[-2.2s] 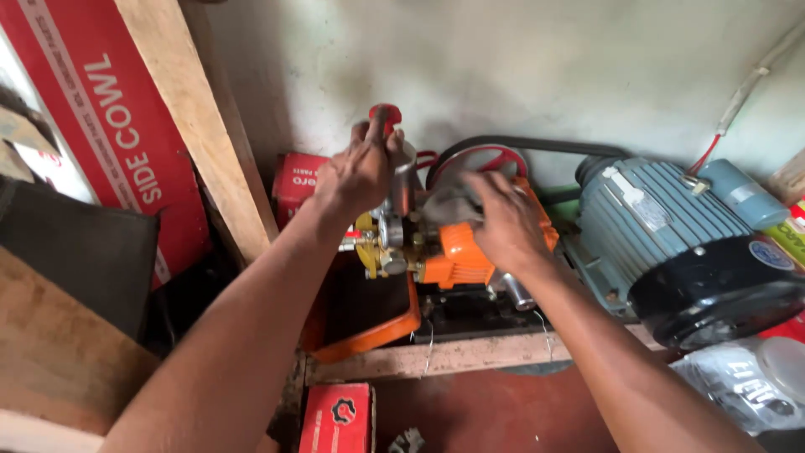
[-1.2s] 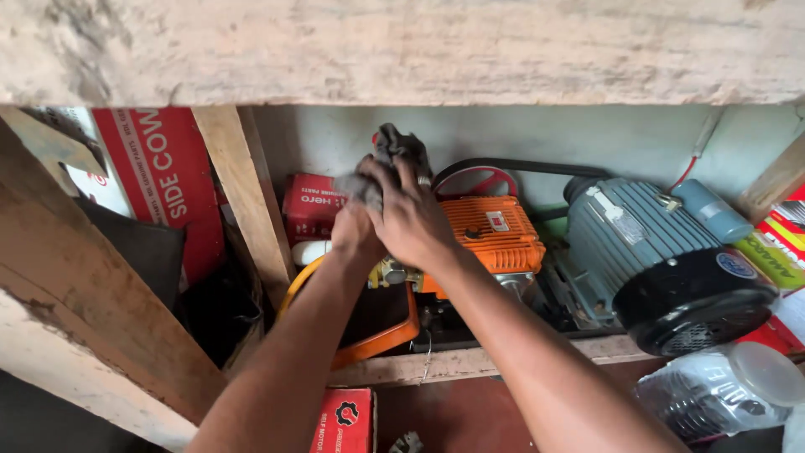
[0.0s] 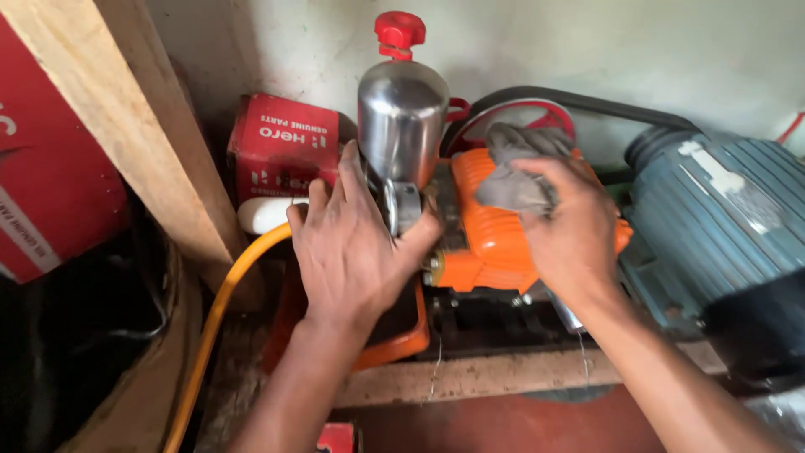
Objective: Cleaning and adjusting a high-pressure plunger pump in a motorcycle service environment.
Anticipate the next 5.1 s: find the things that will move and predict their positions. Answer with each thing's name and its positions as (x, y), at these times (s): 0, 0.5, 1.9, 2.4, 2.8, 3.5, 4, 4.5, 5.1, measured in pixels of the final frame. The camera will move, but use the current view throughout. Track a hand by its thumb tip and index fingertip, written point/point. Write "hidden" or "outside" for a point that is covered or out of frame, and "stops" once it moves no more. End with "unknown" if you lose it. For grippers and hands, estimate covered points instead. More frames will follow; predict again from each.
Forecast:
grey cleaning rag: (522, 170) (345, 103) (517, 38) (562, 142) (478, 159) (464, 180) (510, 140) (595, 149) (634, 237)
left hand: (433, 209)/(345, 144) (454, 238)/(341, 165) (447, 40)/outside (474, 58)/(452, 36) (454, 75)/(444, 46) (464, 51)/(442, 31) (476, 51)/(444, 33) (487, 57)/(462, 45) (471, 66)/(453, 69)
right hand: (526, 208)/(523, 160) (366, 128)/(356, 67) (521, 40)/outside (582, 98)/(542, 172) (448, 235)/(459, 228) (462, 245)/(471, 232) (508, 151)/(499, 143) (610, 193)/(609, 169) (665, 245)/(649, 240)

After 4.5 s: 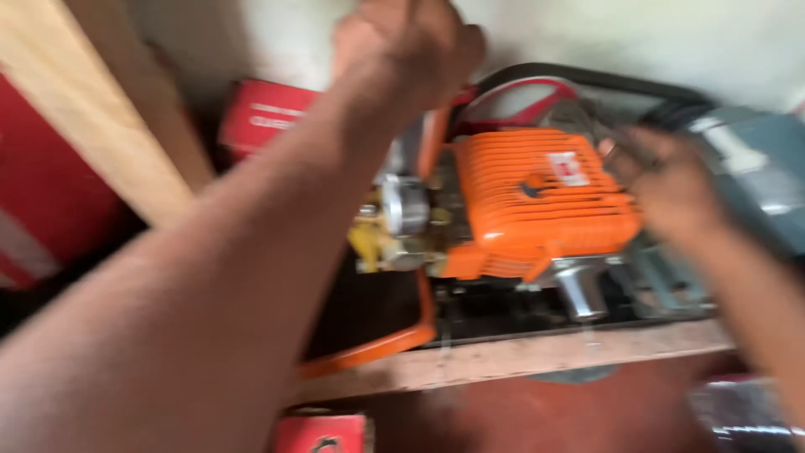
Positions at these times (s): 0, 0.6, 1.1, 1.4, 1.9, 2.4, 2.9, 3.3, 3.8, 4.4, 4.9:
grey cleaning rag: (585, 126) (633, 211) (508, 307) (487, 319) (498, 320) (507, 318) (451, 324) (463, 312) (448, 314) (467, 316) (478, 331)
left hand: (469, 44)/(448, 36) (456, 54)/(441, 58) (459, 54)/(442, 56) (458, 48)/(442, 58) (460, 52)/(438, 57) (459, 46)/(446, 53) (469, 45)/(449, 57) (460, 35)/(455, 54) (457, 43)/(451, 56) (459, 50)/(456, 58) (462, 44)/(455, 63)
right hand: (601, 166)/(600, 145) (662, 217)/(648, 214) (515, 314)/(508, 283) (478, 334)/(485, 298) (468, 355)/(485, 303) (537, 317)/(530, 301) (477, 283)/(456, 298) (498, 277)/(504, 275) (487, 284)/(488, 281) (490, 289)/(484, 282) (495, 298)/(498, 287)

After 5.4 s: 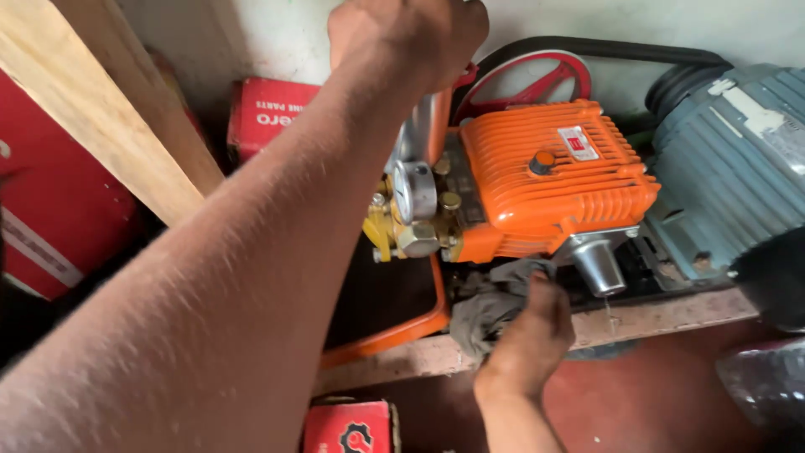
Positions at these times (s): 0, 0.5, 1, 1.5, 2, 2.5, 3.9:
grey cleaning rag: (491, 306) (479, 298) (475, 302) (471, 300) (482, 301) (463, 299) (493, 297)
left hand: (462, 11)/(445, 4) (448, 18)/(442, 31) (445, 13)/(441, 26) (455, 16)/(439, 26) (449, 23)/(445, 31) (451, 31)/(443, 36) (450, 8)/(444, 19)
right hand: (532, 274)/(515, 268) (526, 263)/(530, 259) (521, 258)/(528, 251) (523, 263)/(517, 260) (530, 265)/(536, 264) (496, 256)/(495, 254) (545, 248)/(549, 244)

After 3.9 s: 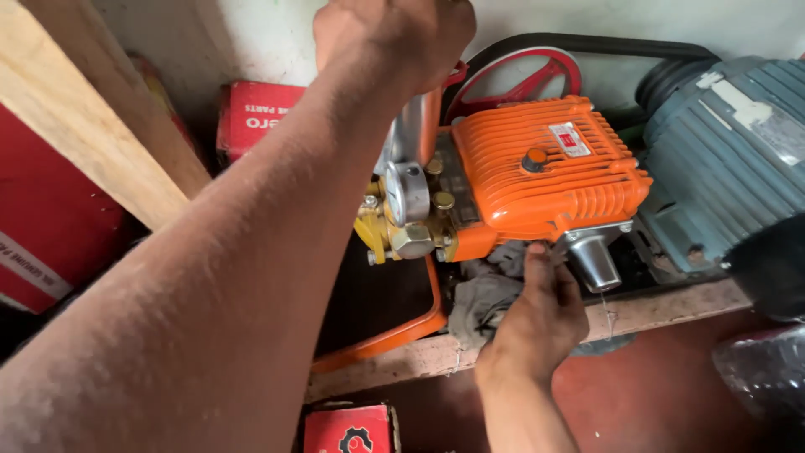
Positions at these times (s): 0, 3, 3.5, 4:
grey cleaning rag: (488, 296) (471, 290) (454, 297) (498, 226)
left hand: (442, 7)/(435, 17) (435, 18)/(423, 37) unknown
right hand: (539, 246)/(543, 242) (512, 243)/(528, 233) (508, 246)/(503, 242) (508, 214)/(500, 191)

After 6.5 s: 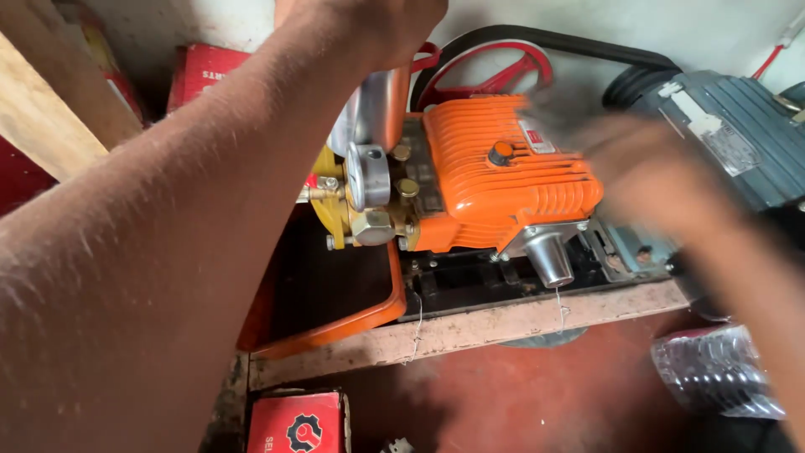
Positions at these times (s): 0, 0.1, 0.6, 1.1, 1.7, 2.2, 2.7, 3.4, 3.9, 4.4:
grey cleaning rag: (553, 123) (526, 135) (451, 112) (440, 105) (429, 111) (422, 152) (415, 149) (414, 201) (416, 201) (394, 226)
left hand: outside/(407, 17) (422, 1)/(410, 21) (426, 6)/(413, 12) (433, 1)/(415, 9) (432, 3)/outside (423, 2)/(409, 20) (435, 0)/(407, 28) (424, 10)/(404, 39) unknown
right hand: (611, 165)/(593, 137) (556, 177)/(541, 152) (464, 131)/(469, 118) (441, 113)/(437, 103) (427, 118)/(437, 115) (430, 159)/(427, 153) (422, 196)/(423, 192) (431, 103)/(414, 119) (468, 43)/(453, 24) (410, 201)/(448, 170)

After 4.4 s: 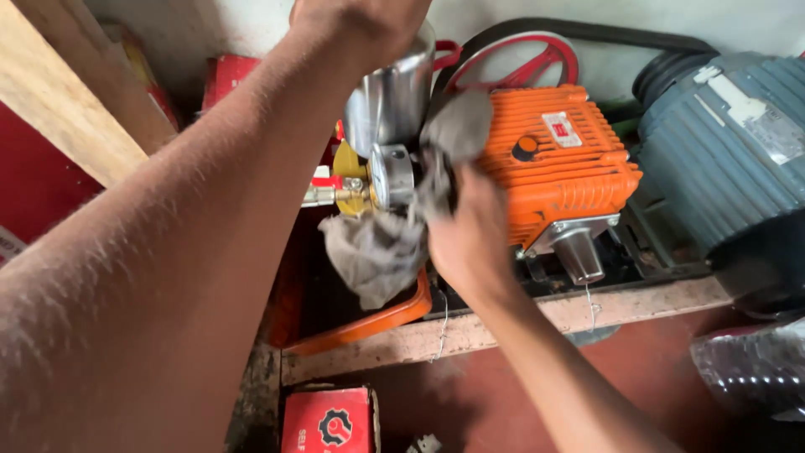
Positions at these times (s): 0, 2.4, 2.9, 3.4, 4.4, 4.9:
grey cleaning rag: (409, 220) (362, 161) (386, 201) (363, 192) (467, 215) (452, 239)
left hand: (409, 15)/(410, 9) (401, 26)/(407, 13) outside/(396, 18) (401, 25)/(407, 17) unknown
right hand: (425, 195)/(462, 163) (377, 171)/(385, 141) (404, 192)/(408, 170) (361, 176)/(381, 142) (401, 243)/(444, 170) (440, 269)/(433, 215)

